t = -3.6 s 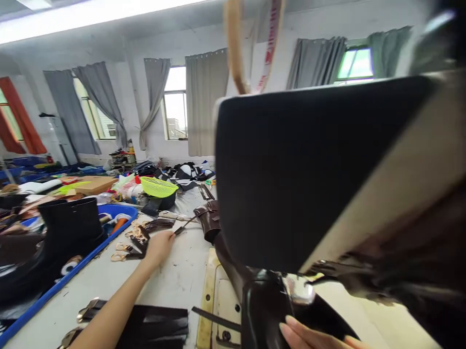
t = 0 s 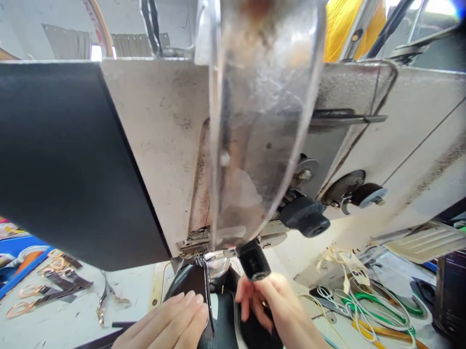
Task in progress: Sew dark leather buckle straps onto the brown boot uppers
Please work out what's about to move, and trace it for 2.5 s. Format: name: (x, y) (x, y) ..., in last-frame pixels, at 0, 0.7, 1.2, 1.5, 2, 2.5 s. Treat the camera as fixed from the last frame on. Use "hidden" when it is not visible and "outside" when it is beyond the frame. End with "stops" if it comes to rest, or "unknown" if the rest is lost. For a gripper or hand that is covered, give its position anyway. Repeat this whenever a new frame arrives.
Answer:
dark brown boot upper: (218, 315) (209, 321) (210, 327) (206, 324) (206, 320) (203, 323)
dark leather buckle strap: hidden (191, 286) (203, 286) (201, 286) (187, 287) (186, 289)

